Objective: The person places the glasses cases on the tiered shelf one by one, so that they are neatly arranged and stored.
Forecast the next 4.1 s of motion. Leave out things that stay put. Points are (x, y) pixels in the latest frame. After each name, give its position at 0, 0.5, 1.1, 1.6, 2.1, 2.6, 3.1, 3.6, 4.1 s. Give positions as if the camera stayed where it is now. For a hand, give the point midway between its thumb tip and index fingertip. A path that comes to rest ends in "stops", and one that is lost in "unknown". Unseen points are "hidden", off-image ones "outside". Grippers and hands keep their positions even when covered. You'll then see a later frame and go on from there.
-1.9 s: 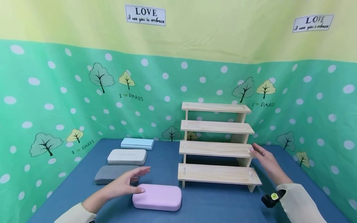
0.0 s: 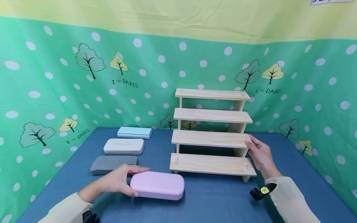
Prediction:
pink glasses case: (157, 185) (157, 170) (163, 152) (165, 133) (168, 119) (174, 110) (176, 100) (180, 97) (183, 91)
wooden tiered shelf: (211, 133) (205, 133) (198, 133) (193, 133) (189, 132) stops
left hand: (141, 182) (141, 168) (146, 150) (149, 133) (152, 118) (158, 109) (161, 99) (165, 94) (168, 88)
right hand: (247, 136) (241, 137) (232, 137) (228, 137) (225, 137) (224, 137) stops

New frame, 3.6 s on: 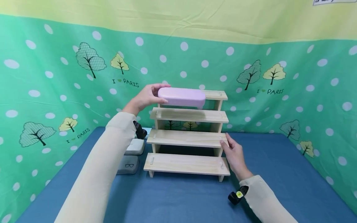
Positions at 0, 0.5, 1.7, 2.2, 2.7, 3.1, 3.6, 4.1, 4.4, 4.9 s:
pink glasses case: (181, 97) (184, 91) (191, 87) stops
left hand: (166, 93) (169, 88) (177, 82) (174, 82) (173, 82) (162, 83) (150, 104) (131, 125) (117, 140) (107, 151)

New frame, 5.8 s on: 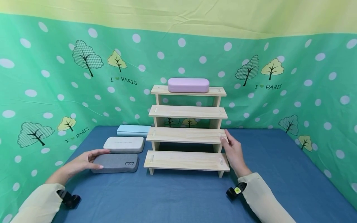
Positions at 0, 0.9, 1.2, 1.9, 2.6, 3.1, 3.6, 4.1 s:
gray glasses case: (115, 163) (115, 163) (116, 162) (114, 159) (115, 147) (127, 137) (148, 129) (161, 118)
left hand: (103, 159) (102, 162) (102, 162) (101, 157) (101, 145) (113, 135) (134, 126) (147, 117)

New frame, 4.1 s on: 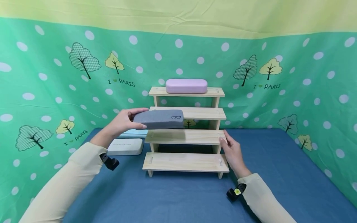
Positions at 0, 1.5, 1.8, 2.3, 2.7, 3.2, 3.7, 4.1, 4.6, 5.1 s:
gray glasses case: (158, 120) (187, 109) stops
left hand: (145, 118) (174, 105) (176, 105) (174, 105) (162, 107) (142, 116) (123, 125) (116, 136) (108, 140) (110, 142)

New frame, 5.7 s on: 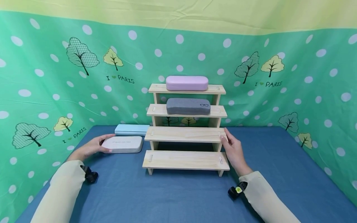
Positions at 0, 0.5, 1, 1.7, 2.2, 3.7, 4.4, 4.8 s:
white glasses case: (122, 144) (121, 145) (121, 145) (118, 142) (116, 137) (158, 130) (180, 133) (185, 131)
left hand: (110, 143) (110, 144) (109, 144) (105, 141) (101, 136) (142, 129) (166, 131) (172, 129)

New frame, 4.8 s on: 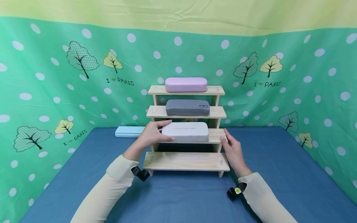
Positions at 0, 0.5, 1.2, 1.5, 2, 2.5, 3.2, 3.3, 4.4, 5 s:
left hand: (171, 130) (174, 129) (174, 129) (171, 128) (153, 128) (133, 124) (120, 124) (119, 125) (119, 126) (121, 127)

